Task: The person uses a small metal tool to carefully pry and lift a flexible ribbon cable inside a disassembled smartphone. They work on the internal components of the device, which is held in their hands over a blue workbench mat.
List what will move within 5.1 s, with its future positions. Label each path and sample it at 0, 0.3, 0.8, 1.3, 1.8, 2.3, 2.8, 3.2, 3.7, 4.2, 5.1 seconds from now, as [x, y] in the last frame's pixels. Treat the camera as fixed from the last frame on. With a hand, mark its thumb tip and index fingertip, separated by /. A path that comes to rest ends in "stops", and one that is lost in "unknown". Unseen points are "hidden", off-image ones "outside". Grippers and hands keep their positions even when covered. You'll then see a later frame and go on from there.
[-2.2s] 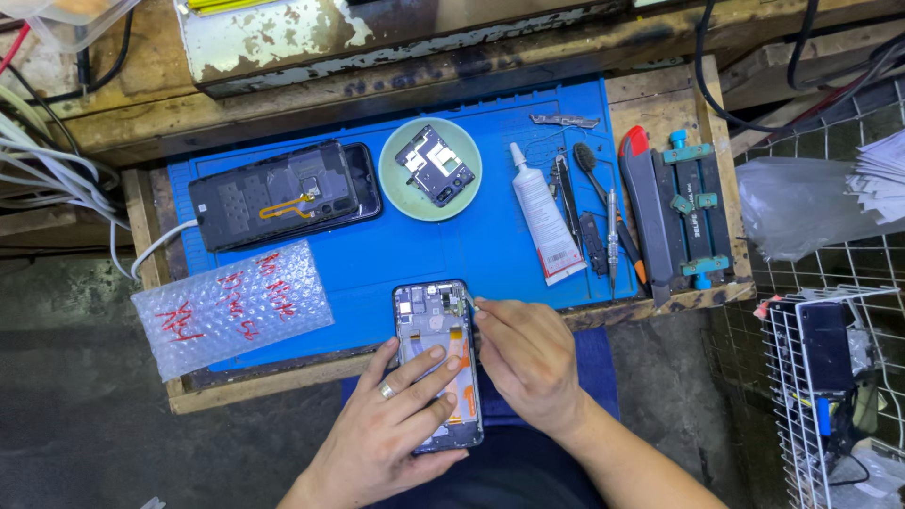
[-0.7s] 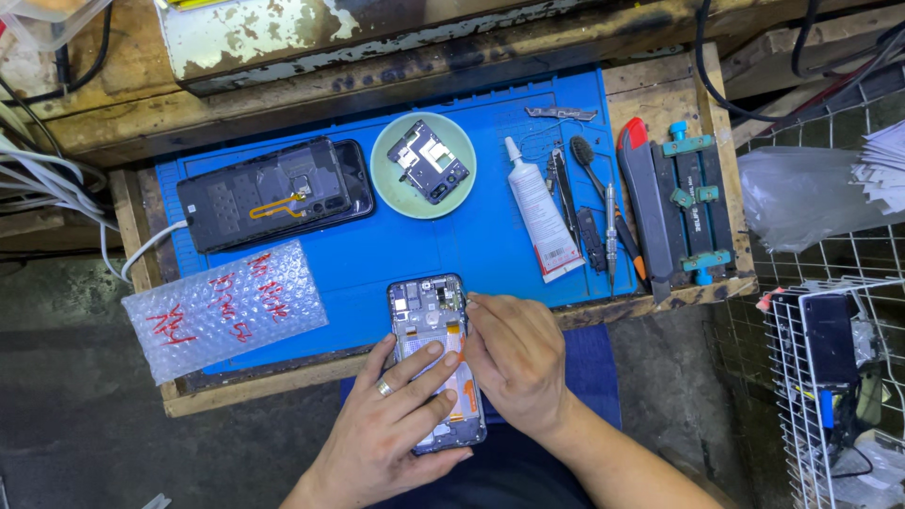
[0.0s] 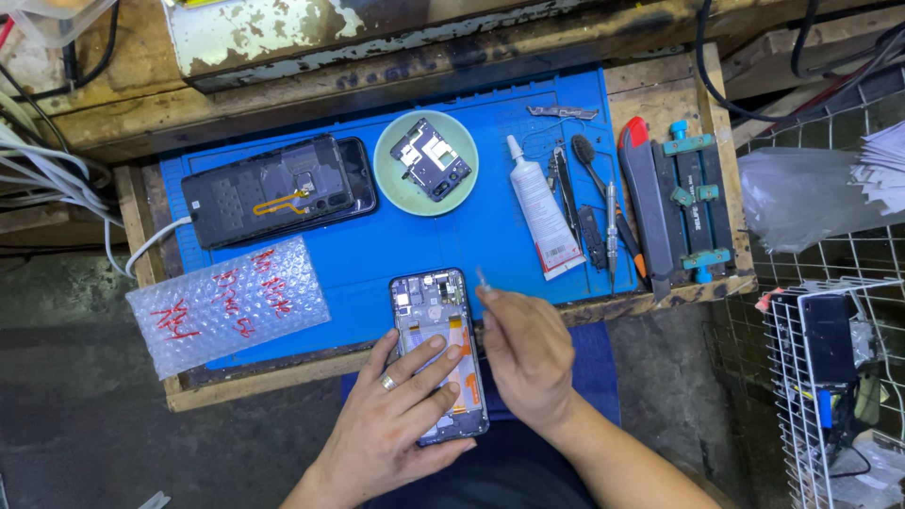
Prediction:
disassembled smartphone with exposed circuitry: [440, 356] [438, 354] [436, 359] [440, 368] [438, 369] [439, 368] [436, 367] [428, 352] [426, 339] stops
small metal pry tool with brown handle: [488, 293] [495, 288] [542, 291] [518, 325] [518, 324] [522, 318] [507, 320] [478, 298] [476, 307] [496, 317] [484, 308]
left hand: [465, 446]/[455, 392] [464, 440]/[456, 388] [459, 445]/[451, 393] [450, 468]/[444, 417] [446, 472]/[441, 418] [445, 469]/[436, 423] [445, 467]/[441, 415] [456, 461]/[430, 399] [437, 402]/[425, 323] stops
right hand: [488, 313]/[487, 290] [470, 289]/[476, 262] [509, 279]/[523, 249] [498, 318]/[493, 296] [498, 320]/[488, 299] [498, 315]/[487, 295] [493, 322]/[470, 298] [505, 339]/[477, 308] stops

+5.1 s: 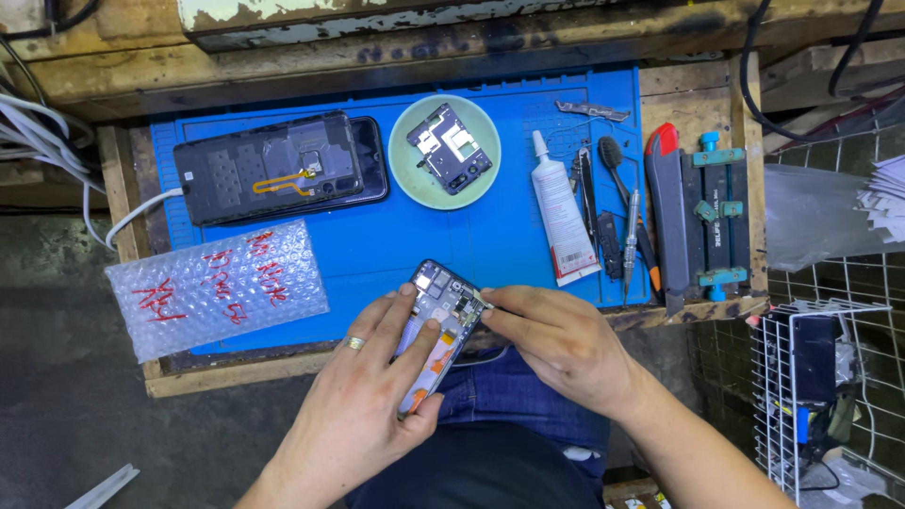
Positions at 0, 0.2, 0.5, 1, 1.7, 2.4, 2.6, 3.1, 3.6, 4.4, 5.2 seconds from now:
small metal pry tool with brown handle: [495, 307] [489, 301] [498, 306] [494, 304] [494, 303] [498, 304] [497, 305] [500, 304] [537, 329] stops

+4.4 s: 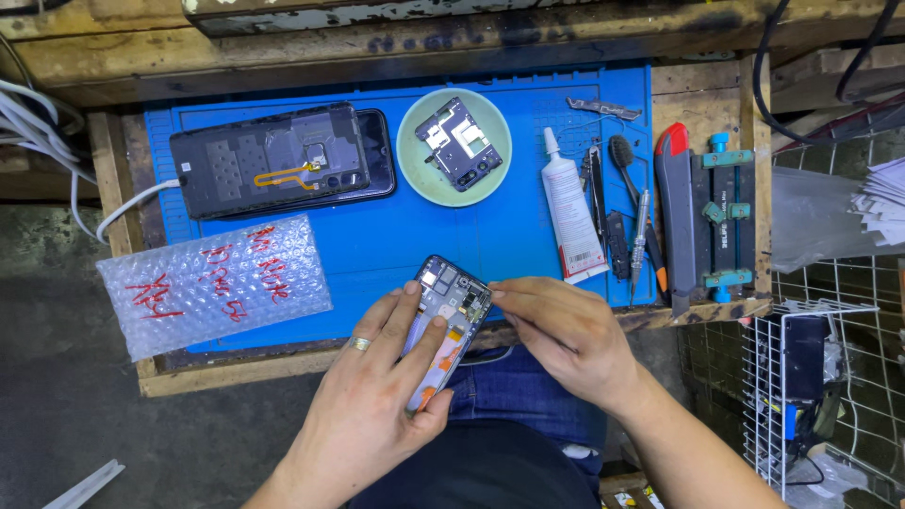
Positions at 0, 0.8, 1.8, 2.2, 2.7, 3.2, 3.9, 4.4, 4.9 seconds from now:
small metal pry tool with brown handle: [540, 327] [541, 325] [496, 302] [491, 298] [492, 295] [489, 294] [528, 322] [491, 291] [486, 294]
right hand: [511, 319]/[501, 297] [514, 318]/[504, 298] [512, 332]/[492, 307] [510, 327]/[491, 304] [511, 327]/[490, 299] [506, 321]/[487, 297] [502, 313]/[491, 290] [508, 316]/[491, 295] [501, 320]/[482, 298]

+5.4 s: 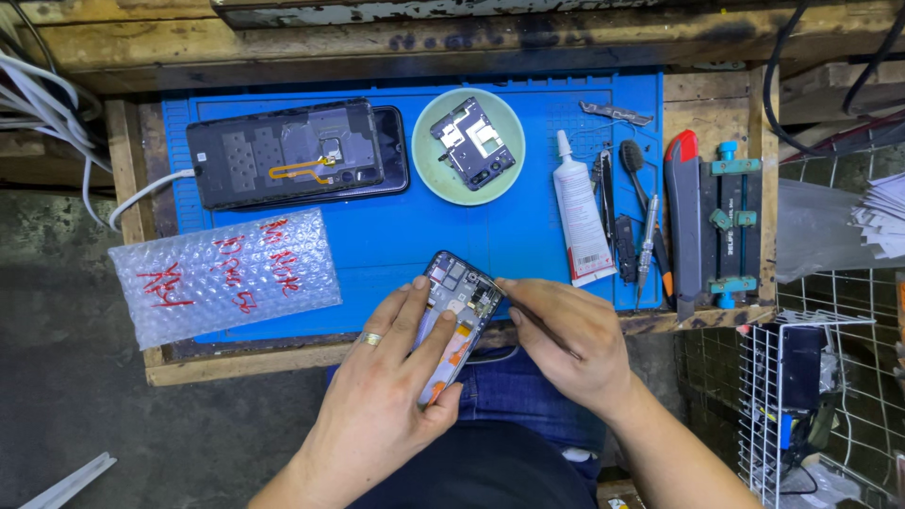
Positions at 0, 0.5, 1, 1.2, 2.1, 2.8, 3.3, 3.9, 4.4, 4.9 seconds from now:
small metal pry tool with brown handle: [542, 325] [542, 323] [535, 318] [543, 319] [528, 322] [497, 290] [524, 318] [530, 322] [534, 322] [539, 315]

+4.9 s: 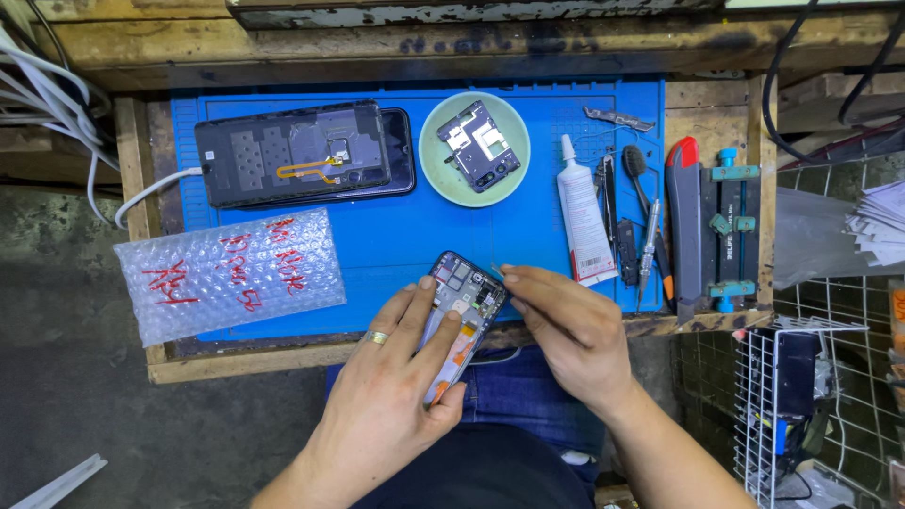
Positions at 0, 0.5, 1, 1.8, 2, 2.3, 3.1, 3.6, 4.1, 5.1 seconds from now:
small metal pry tool with brown handle: [544, 314] [540, 324] [536, 325] [540, 325] [539, 326] [538, 326] [501, 290] [504, 291] [506, 295] [563, 325]
right hand: [519, 303]/[510, 279] [516, 312]/[507, 291] [516, 316]/[505, 293] [516, 314]/[506, 291] [519, 315]/[506, 293] [517, 316]/[504, 292] [512, 317]/[503, 293] [522, 320]/[508, 295] [524, 324]/[510, 298] [532, 314]/[526, 294]

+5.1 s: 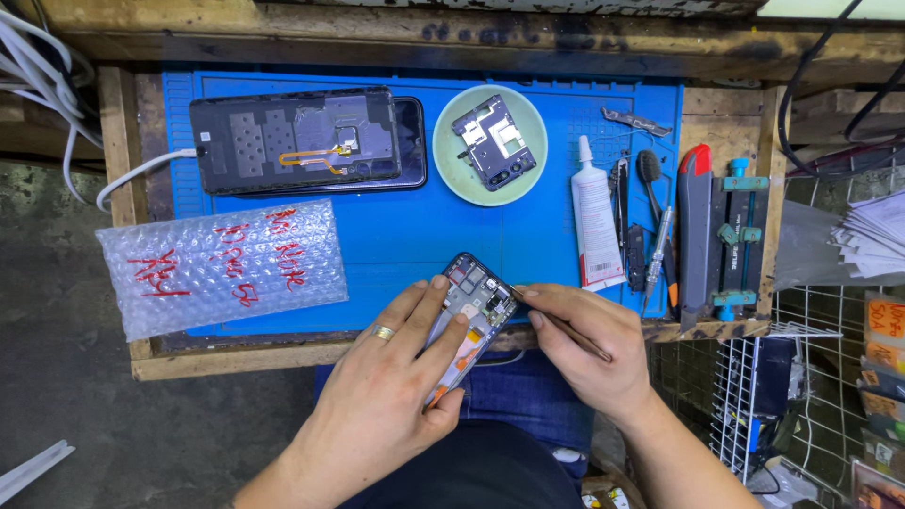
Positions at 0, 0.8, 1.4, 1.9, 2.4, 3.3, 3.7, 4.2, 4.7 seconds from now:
small metal pry tool with brown handle: [567, 328] [559, 363] [562, 376] [544, 371] [529, 351] [528, 350] [522, 344] [518, 337] [499, 299]
left hand: [450, 395]/[461, 314] [429, 391]/[458, 318] stops
right hand: [536, 316]/[530, 295] [534, 337]/[534, 320] [536, 350]/[535, 333] [523, 338]/[524, 324] [520, 327]/[520, 314] [522, 337]/[515, 317] [517, 331]/[510, 311] [515, 331]/[510, 312] [504, 325]/[499, 306]

